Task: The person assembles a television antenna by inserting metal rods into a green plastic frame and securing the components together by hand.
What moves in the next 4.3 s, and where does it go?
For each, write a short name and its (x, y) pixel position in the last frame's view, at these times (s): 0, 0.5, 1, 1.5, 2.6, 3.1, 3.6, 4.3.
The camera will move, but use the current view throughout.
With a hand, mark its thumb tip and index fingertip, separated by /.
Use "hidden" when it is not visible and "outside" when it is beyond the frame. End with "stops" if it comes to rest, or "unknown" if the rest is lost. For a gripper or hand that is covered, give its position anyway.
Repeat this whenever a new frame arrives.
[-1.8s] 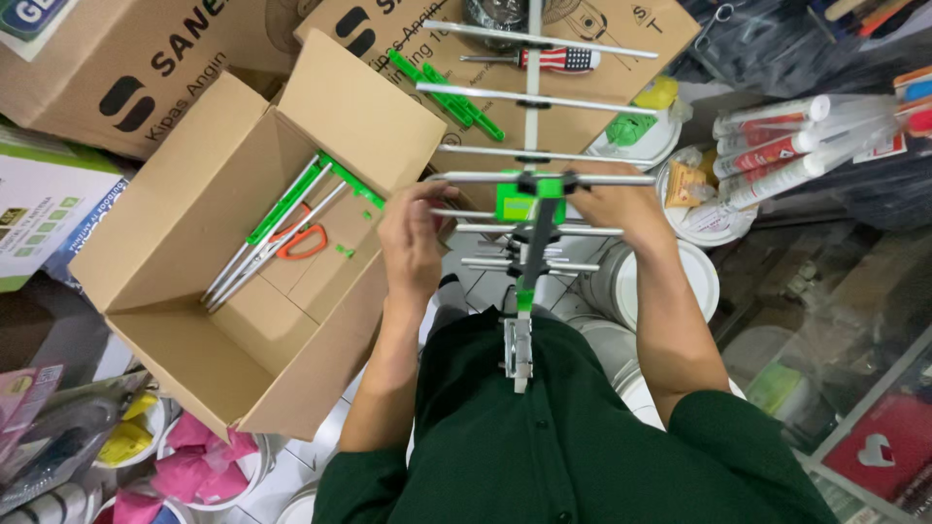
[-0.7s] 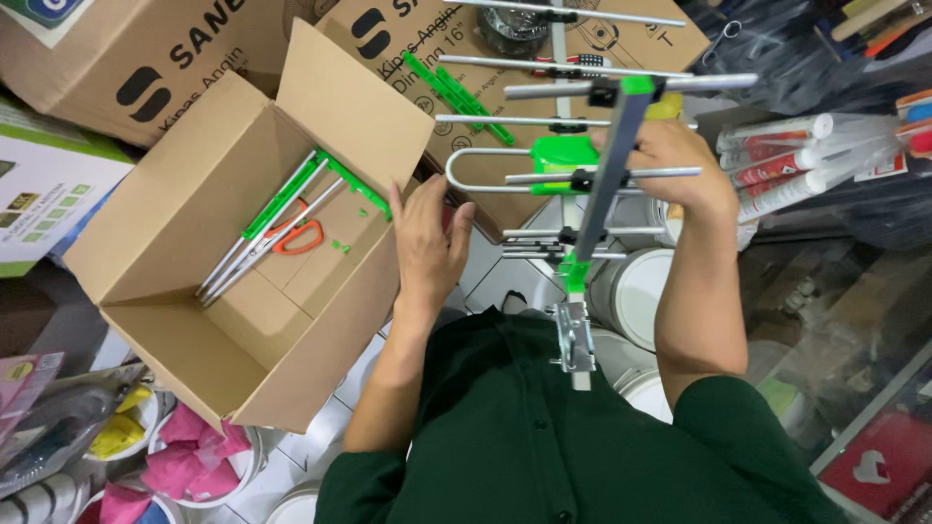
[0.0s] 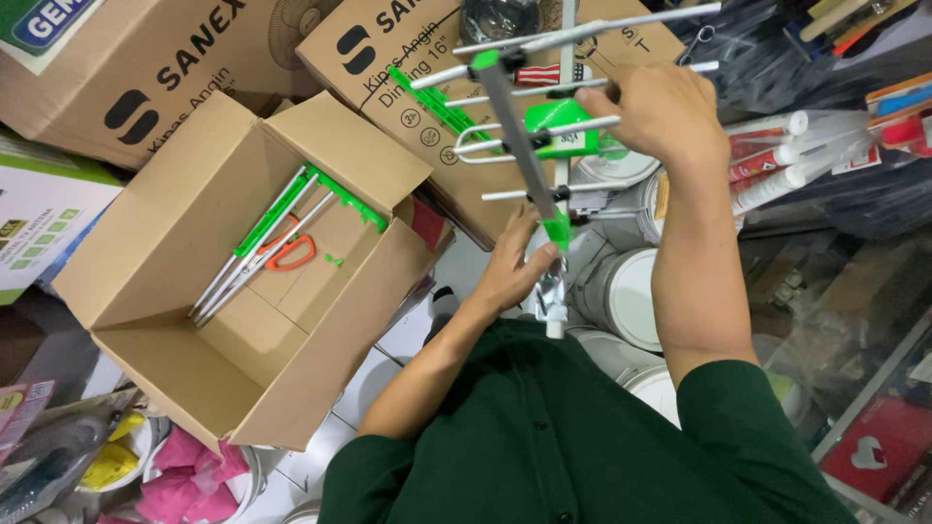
TV antenna with green fittings: (559, 134) (523, 106) (490, 96) (474, 105) (453, 99) stops
left hand: (554, 246)/(548, 208) (515, 190)/(527, 186) (463, 175)/(488, 170) (427, 185)/(466, 173) (378, 367)/(359, 338) (203, 372)/(172, 344) (203, 354)/(172, 322) (210, 351)/(184, 316)
right hand: (582, 96)/(609, 100) (543, 69)/(585, 66) (529, 94)/(539, 70) (507, 130)/(510, 91) (362, 379)/(355, 376) (206, 293)/(195, 280) (252, 253)/(256, 247) (238, 259)/(240, 254)

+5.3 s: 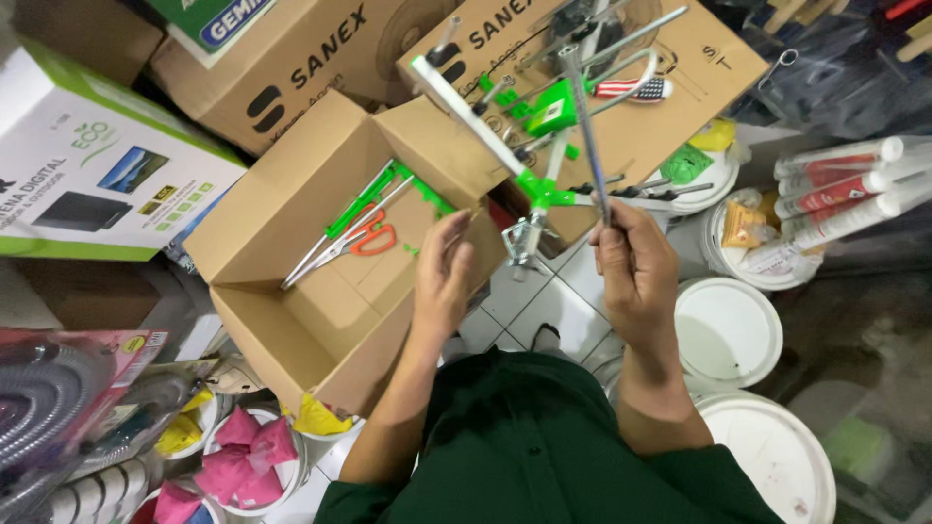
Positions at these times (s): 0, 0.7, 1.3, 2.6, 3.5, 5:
TV antenna with green fittings: (553, 111) (549, 94) (600, 148) (666, 254) (683, 245) (763, 238)
silver metal rod: (587, 138) (577, 110) (623, 162) (666, 289) outside (906, 139)
left hand: (469, 245)/(465, 213) (539, 180)/(535, 146) (595, 260)/(584, 210) (733, 102)/(756, 89) (709, 131)/(735, 119) (726, 256)/(736, 235)
right hand: (606, 230)/(599, 204) (557, 176)/(553, 145) (601, 216)/(609, 188) (639, 288)/(640, 282) (926, 259)/outside (836, 175)/(844, 154)

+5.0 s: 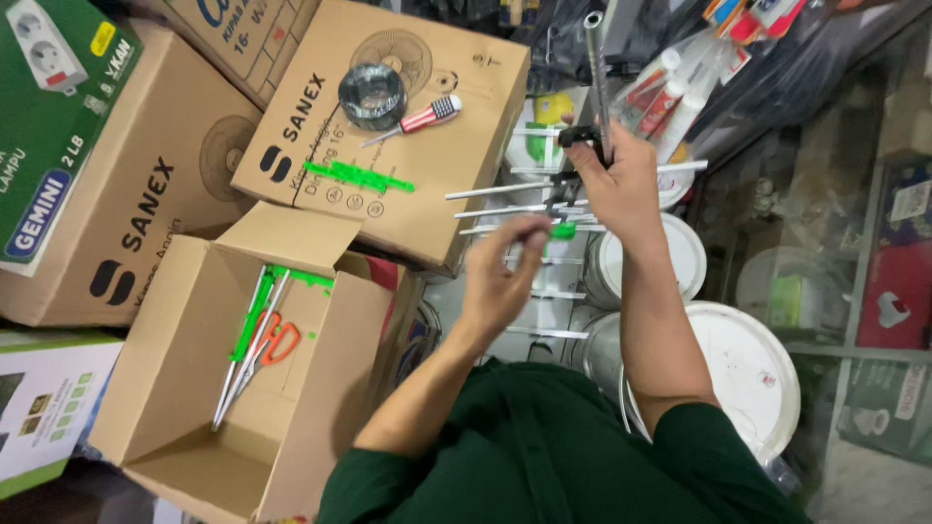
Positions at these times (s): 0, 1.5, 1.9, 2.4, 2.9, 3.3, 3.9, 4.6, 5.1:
TV antenna with green fittings: (564, 211) (563, 244) (566, 252) (565, 256) (571, 257) (575, 242) (539, 238) (523, 235) (522, 238)
silver metal rod: (600, 95) (634, 158) (627, 162) (595, 168) (613, 162) (609, 151) (592, 174) (704, 182) (737, 176)
left hand: (543, 238)/(543, 218) (553, 106)/(586, 111) (560, 112)/(581, 119) (563, 125)/(567, 132) (547, 160)/(572, 140) (493, 198)/(493, 164) (551, 169)/(546, 127) (549, 139)/(539, 90) (553, 158)/(538, 84)
right hand: (572, 142)/(570, 123) (632, 163)/(628, 137) (601, 176)/(603, 154) (585, 184)/(585, 116) (597, 176)/(613, 132) (594, 161)/(609, 123) (581, 152)/(595, 141) (643, 183)/(634, 152) (655, 171)/(653, 142)

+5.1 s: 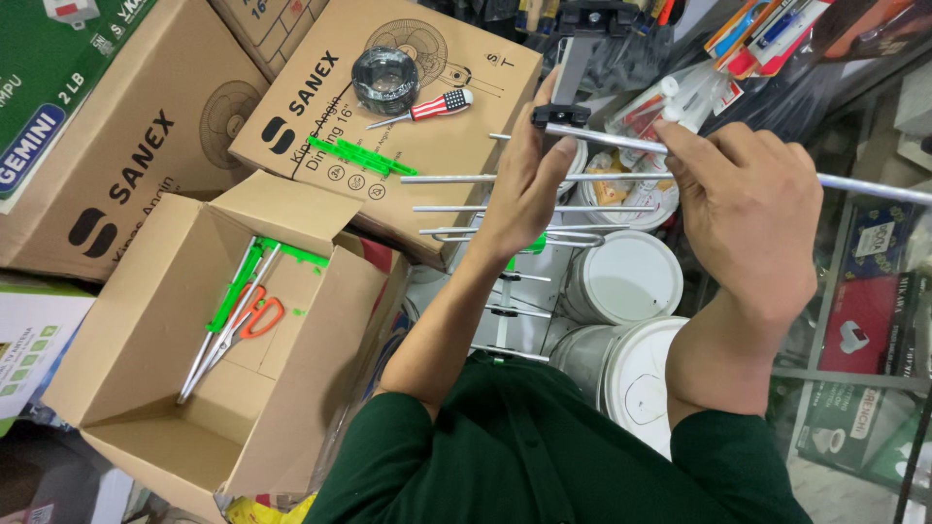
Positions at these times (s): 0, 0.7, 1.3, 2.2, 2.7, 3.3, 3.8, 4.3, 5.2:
silver metal rod: (743, 164) (723, 166) (737, 169) (737, 174) (757, 169) (765, 161) (767, 186) (754, 187) (761, 162)
left hand: (567, 141)/(558, 68) (563, 119)/(562, 95) (567, 121)/(566, 114) (564, 115)/(559, 93) (595, 123)/(590, 89) (595, 142)/(592, 79) (588, 128)/(593, 88) (587, 124)/(586, 90) (590, 133)/(595, 97)
right hand: (666, 157)/(667, 129) (652, 148)/(663, 142) (667, 159)/(675, 155) (659, 154)/(663, 144) (606, 138)/(614, 114) (619, 136)/(618, 111) (624, 139)/(629, 104) (614, 132)/(628, 98) (627, 141)/(624, 112)

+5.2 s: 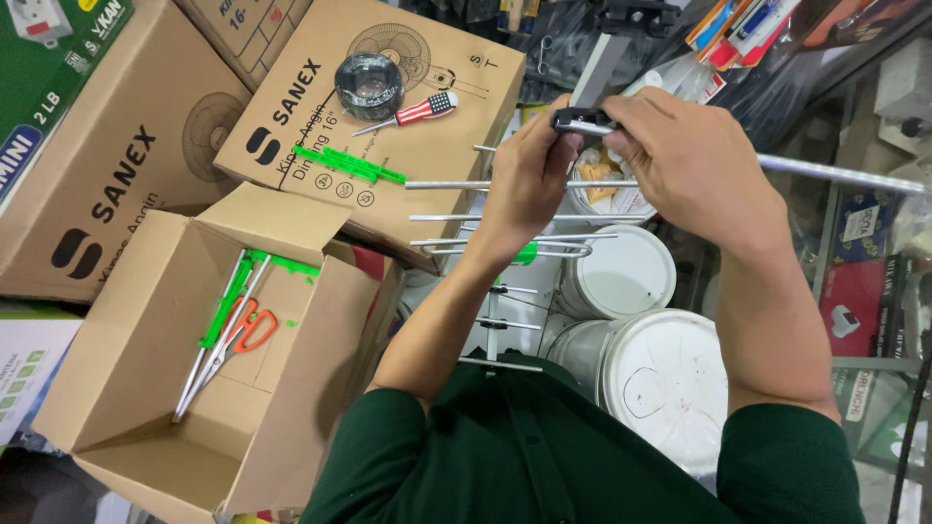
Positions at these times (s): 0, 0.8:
silver metal rod: (743, 157) (711, 147)
left hand: (575, 133)/(578, 97) (559, 139)/(560, 136)
right hand: (611, 141)/(607, 111) (634, 149)/(649, 142)

